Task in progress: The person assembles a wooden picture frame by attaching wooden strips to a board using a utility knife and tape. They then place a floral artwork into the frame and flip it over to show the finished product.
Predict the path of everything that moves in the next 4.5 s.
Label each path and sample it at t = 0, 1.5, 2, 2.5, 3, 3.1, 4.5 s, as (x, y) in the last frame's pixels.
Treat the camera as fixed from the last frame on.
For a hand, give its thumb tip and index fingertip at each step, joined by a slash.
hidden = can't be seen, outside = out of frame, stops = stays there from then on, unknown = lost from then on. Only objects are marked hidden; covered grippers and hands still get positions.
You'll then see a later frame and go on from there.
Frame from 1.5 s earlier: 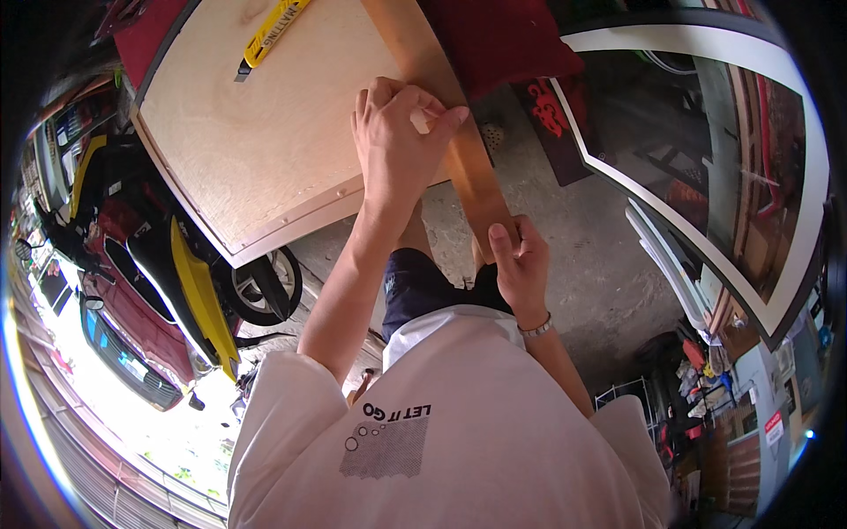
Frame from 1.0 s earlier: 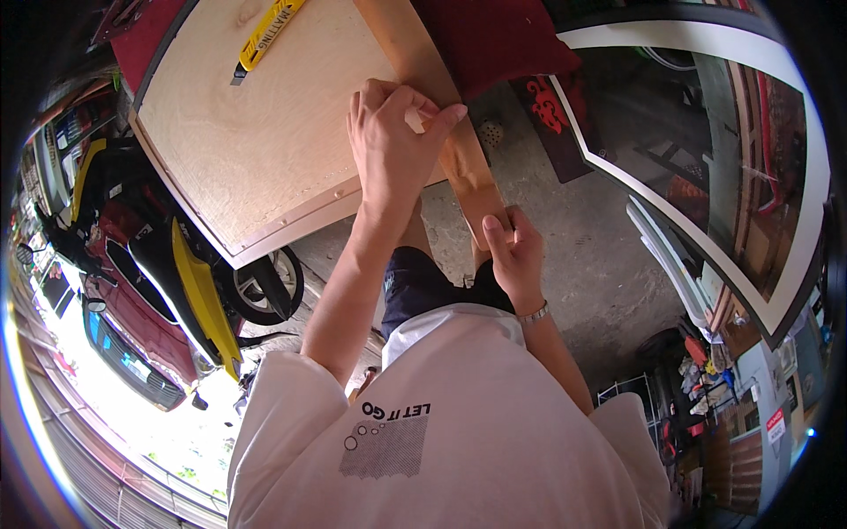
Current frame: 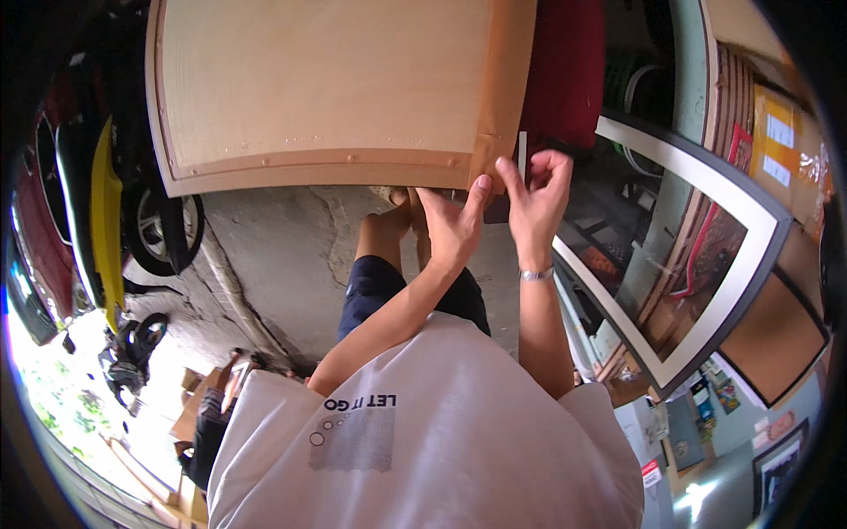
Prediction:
roll of brown tape: hidden (463, 199) (463, 199) (480, 211) (321, 196) (295, 156) (312, 123)
yellow utility knife: hidden (507, 187) (506, 187) (585, 191) hidden hidden hidden
left hand: (483, 178)/(436, 157) (487, 197)/(457, 171) (486, 195)/(458, 170) (495, 212)/(459, 172) (380, 190)/(329, 150) (354, 150)/(313, 102) (491, 147)/(466, 127)
right hand: (500, 158)/(535, 163) (511, 197)/(486, 170) (513, 197)/(486, 170) (576, 192)/(558, 156) (437, 50)/(407, 40) (488, 75)/(463, 71) (499, 77)/(477, 77)

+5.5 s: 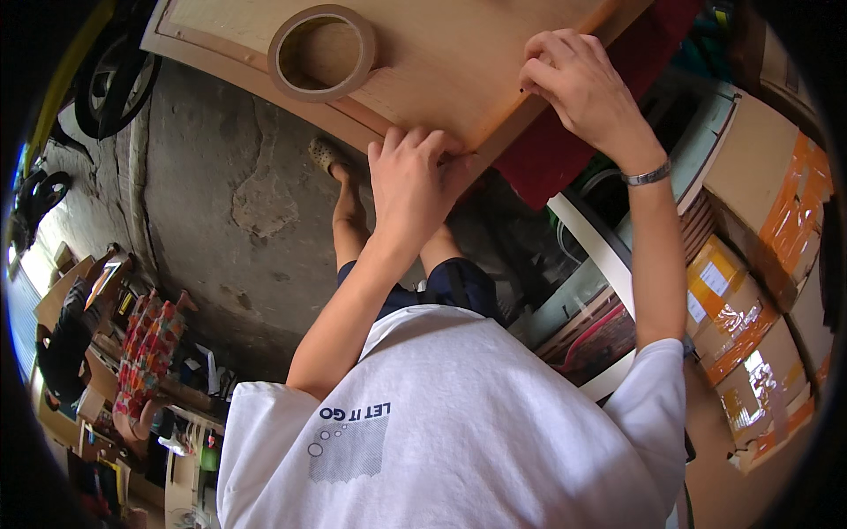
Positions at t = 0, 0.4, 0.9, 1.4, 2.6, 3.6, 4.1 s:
left hand: (465, 164)/(454, 153) (458, 154)/(448, 146) (460, 137)/(449, 127) (459, 138)/(457, 127) (460, 134)/(444, 123) (460, 135)/(445, 125) (457, 128)/(440, 111)
right hand: (540, 76)/(532, 67) (455, 164)/(538, 144) (468, 165)/(473, 146) (464, 178)/(469, 173) (461, 152)/(545, 138) (447, 143)/(555, 139) unknown

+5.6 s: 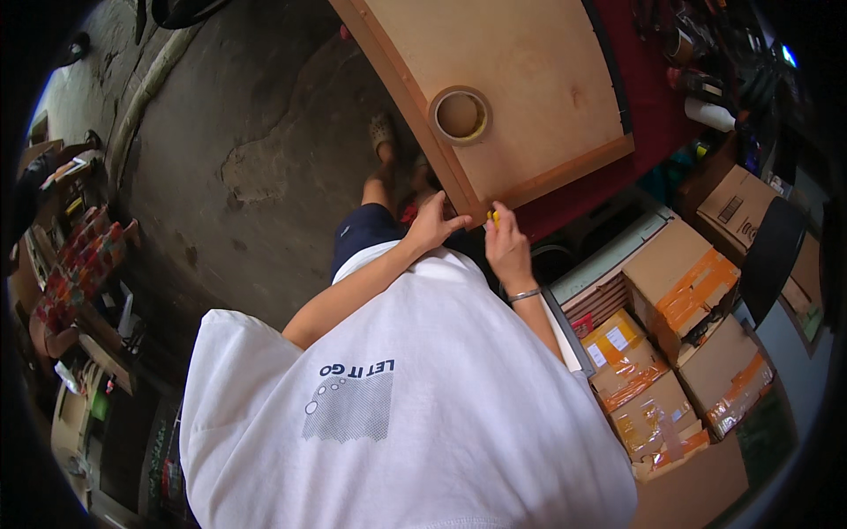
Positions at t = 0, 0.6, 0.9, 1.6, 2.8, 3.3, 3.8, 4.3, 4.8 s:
yellow utility knife: (494, 216) (474, 222) (523, 203) (620, 168) (644, 155) (653, 132) stops
left hand: (466, 216)/(457, 196) (461, 209)/(457, 201) (461, 210)/(455, 203) (453, 212)/(442, 216) (551, 177)/(549, 173) (550, 172)/(548, 167) (540, 177)/(536, 173) (539, 153)/(533, 153) (540, 153)/(532, 153)
right hand: (490, 219)/(498, 197) (473, 230)/(478, 206) (476, 239)/(481, 213) (617, 168)/(626, 155) (641, 153)/(651, 140) (617, 161)/(619, 146) (590, 175)/(589, 160) (595, 171)/(601, 153) (510, 215)/(514, 199)

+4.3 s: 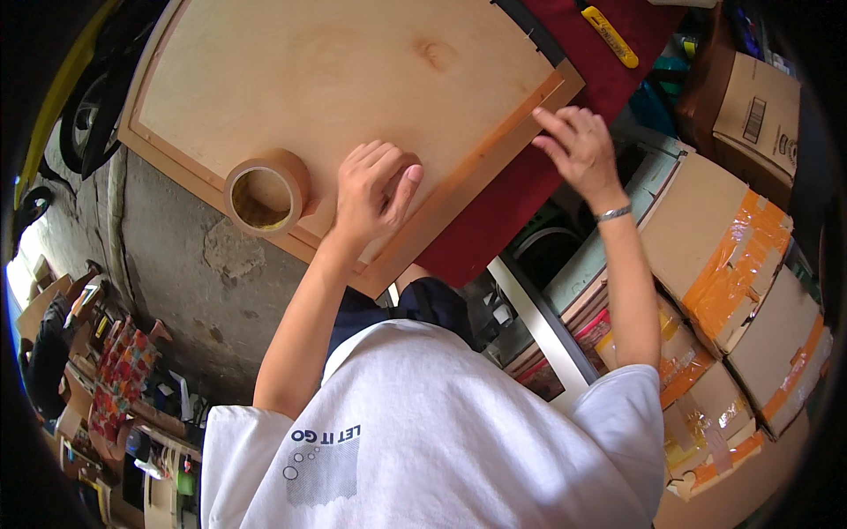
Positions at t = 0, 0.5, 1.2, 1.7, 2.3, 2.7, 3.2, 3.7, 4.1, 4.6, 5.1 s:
left hand: (419, 166)/(411, 170) (419, 166)/(409, 170) (423, 167)/(413, 169) (423, 172)/(415, 170) (421, 182)/(420, 166) (457, 169)/(453, 113) (468, 149)/(464, 83) (515, 95)/(506, 29) (524, 84)/(498, 2) (532, 57)/outside (473, 138)/(490, 48)
right hand: (538, 141)/(535, 110) (432, 254)/(428, 232) (395, 298)/(379, 282) (423, 257)/(424, 244) (550, 124)/(553, 85) (563, 102)/(592, 77) (559, 83)/(576, 78) stops

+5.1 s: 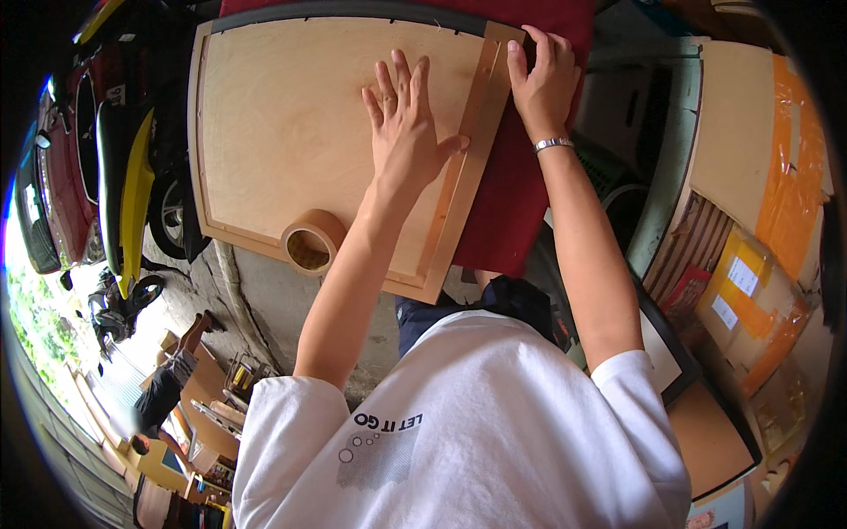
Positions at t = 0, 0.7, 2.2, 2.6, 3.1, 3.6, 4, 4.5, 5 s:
left hand: (464, 137)/(422, 58) (443, 206)/(424, 137) (426, 240)/(427, 184) (434, 237)/(428, 183) (427, 258)/(424, 188) (427, 266)/(430, 204) (423, 276)/(425, 210) (395, 298)/(384, 286) (415, 277)/(410, 265)
right hand: (509, 43)/(526, 27) (512, 42)/(528, 26) (440, 270)/(428, 264) (445, 254)/(435, 248) (461, 164)/(492, 131) (460, 161)/(490, 131) (456, 163)/(489, 130) (432, 266)/(434, 266) (423, 283)/(425, 280)

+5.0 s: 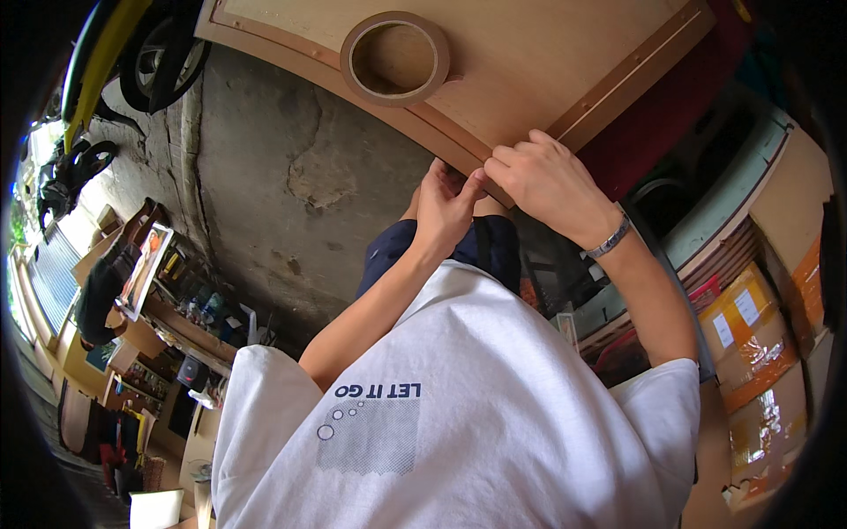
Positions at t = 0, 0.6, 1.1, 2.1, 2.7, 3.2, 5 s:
plywood-backed picture frame: (470, 40) (470, 40) (470, 40) (470, 40) (470, 40) (470, 40) outside
left hand: (481, 169)/(472, 155) (510, 173)/(466, 148) (500, 173)/(462, 150) (500, 183)/(464, 153) (503, 185)/(466, 154) (482, 167)/(480, 155) (346, 83)/(362, 80)
right hand: (504, 178)/(507, 175) (598, 82)/(658, 105) (609, 59)/(673, 87) (687, 14)/(698, 21) (645, 40)/(671, 67) (518, 175)/(543, 170) outside

